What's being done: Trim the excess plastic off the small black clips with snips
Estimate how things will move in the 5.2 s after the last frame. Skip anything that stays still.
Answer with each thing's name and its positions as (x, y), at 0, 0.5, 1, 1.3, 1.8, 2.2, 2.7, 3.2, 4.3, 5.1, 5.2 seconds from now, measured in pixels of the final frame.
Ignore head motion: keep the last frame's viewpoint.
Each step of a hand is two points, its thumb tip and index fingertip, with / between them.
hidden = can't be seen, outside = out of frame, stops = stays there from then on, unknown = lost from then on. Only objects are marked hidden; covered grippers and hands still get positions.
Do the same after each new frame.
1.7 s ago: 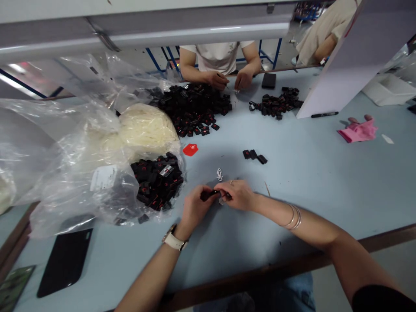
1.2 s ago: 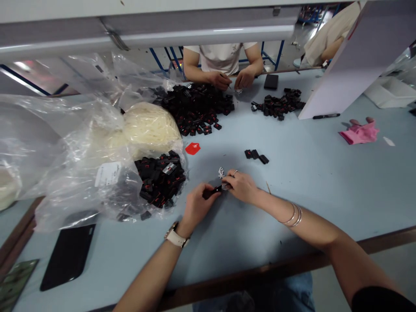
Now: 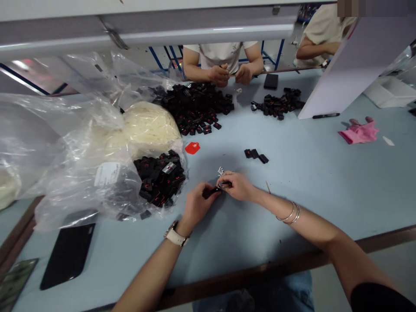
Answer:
small metal snips with black loop handle: (225, 185) (224, 186) (224, 188) (224, 187) (240, 176) (236, 181) (233, 182) stops
right hand: (222, 187)/(216, 188) (221, 188)/(217, 189) (219, 190)/(217, 190) (217, 190)/(219, 191) (231, 171)/(223, 177) (233, 171)/(226, 184) (229, 174)/(223, 186) (226, 178)/(222, 188) (223, 180)/(221, 188) (226, 175)/(222, 186) (226, 176)/(222, 186)

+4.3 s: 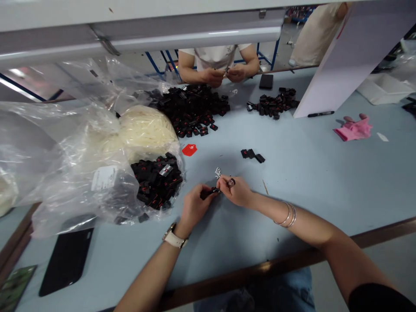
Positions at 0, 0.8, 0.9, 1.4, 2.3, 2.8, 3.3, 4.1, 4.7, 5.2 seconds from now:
right hand: (219, 180)/(218, 189) (222, 176)/(219, 187) (222, 176)/(219, 187) (223, 176)/(220, 186) (215, 180)/(216, 188) (217, 181)/(217, 189) (225, 171)/(223, 183) (219, 181)/(219, 189) (222, 176)/(221, 186) (220, 178)/(219, 187)

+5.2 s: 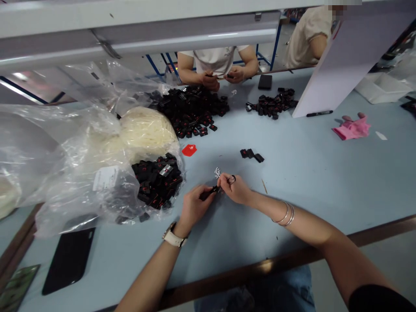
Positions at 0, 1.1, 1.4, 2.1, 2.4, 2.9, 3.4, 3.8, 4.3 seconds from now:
small metal snips with black loop handle: (228, 183) (233, 177) (233, 177) (237, 166) (238, 162) (235, 167) (227, 176) (223, 189) (227, 176)
small black plastic clip: (209, 192) (210, 191) (209, 191) (194, 183) (189, 179) stops
small black plastic clip: (244, 153) (244, 153) (244, 153) (244, 153) (243, 153) (236, 163) (231, 175) (225, 187) (209, 191)
left hand: (214, 192)/(213, 192) (214, 192)/(213, 190) (214, 192)/(217, 189) (198, 185)/(193, 175) (206, 189)/(207, 182) (201, 187)/(198, 181) (212, 192)/(212, 187) (215, 193)/(215, 191) (214, 191)/(212, 189)
right hand: (219, 177)/(219, 187) (228, 165)/(229, 180) (224, 169)/(228, 183) unknown

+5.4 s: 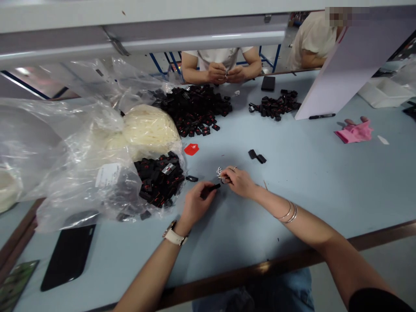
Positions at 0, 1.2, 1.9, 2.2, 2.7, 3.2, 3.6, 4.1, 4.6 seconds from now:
small metal snips with black loop handle: (227, 179) (221, 194) (221, 194) (221, 194) (223, 190) (225, 187) (223, 191) (220, 198) (224, 188)
right hand: (226, 179)/(221, 177) (220, 187)/(219, 189) (220, 187)/(218, 189) (220, 188)/(219, 189) (222, 189)/(216, 189) (221, 188)/(217, 183) (221, 190)/(216, 187) (219, 192)/(215, 194) (220, 188)/(218, 186)

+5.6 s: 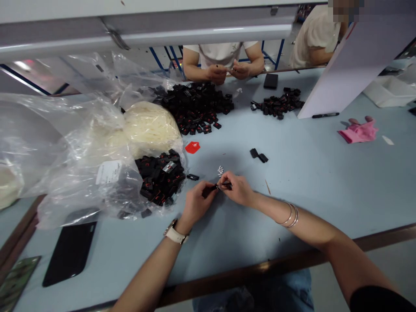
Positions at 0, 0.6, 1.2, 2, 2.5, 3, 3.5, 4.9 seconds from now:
small metal snips with black loop handle: (226, 185) (217, 201) (234, 183) (232, 184) (228, 184) (230, 186) (233, 183) (235, 178)
right hand: (220, 186)/(221, 184) (215, 196)/(215, 196) (232, 174)/(223, 183) (226, 179)/(222, 188) (221, 180)/(221, 187) (223, 180)/(221, 187) (227, 176)/(223, 185) (228, 170)/(226, 182)

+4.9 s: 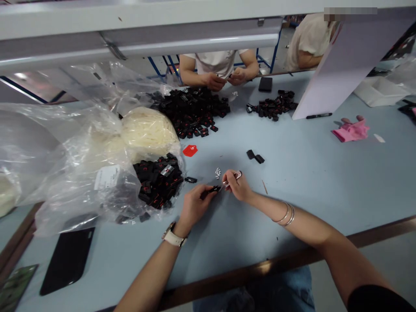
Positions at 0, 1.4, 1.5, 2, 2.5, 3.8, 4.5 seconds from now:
small metal snips with black loop handle: (232, 179) (234, 177) (234, 177) (235, 177) (246, 154) (223, 180) (225, 179)
small black plastic clip: (210, 191) (210, 191) (211, 194) (196, 182) stops
small black plastic clip: (250, 154) (250, 154) (250, 154) (250, 154) (249, 153) (215, 191) (216, 192)
left hand: (214, 192)/(214, 192) (215, 192)/(216, 187) (215, 193)/(218, 185) (199, 186)/(193, 176) (205, 188)/(207, 181) (215, 195)/(216, 194) (216, 195)/(216, 194)
right hand: (225, 171)/(224, 184) (229, 166)/(227, 179) (228, 167)/(227, 180) (230, 167)/(228, 181) (246, 154)/(244, 146) (224, 180)/(217, 179) (223, 181)/(220, 180)

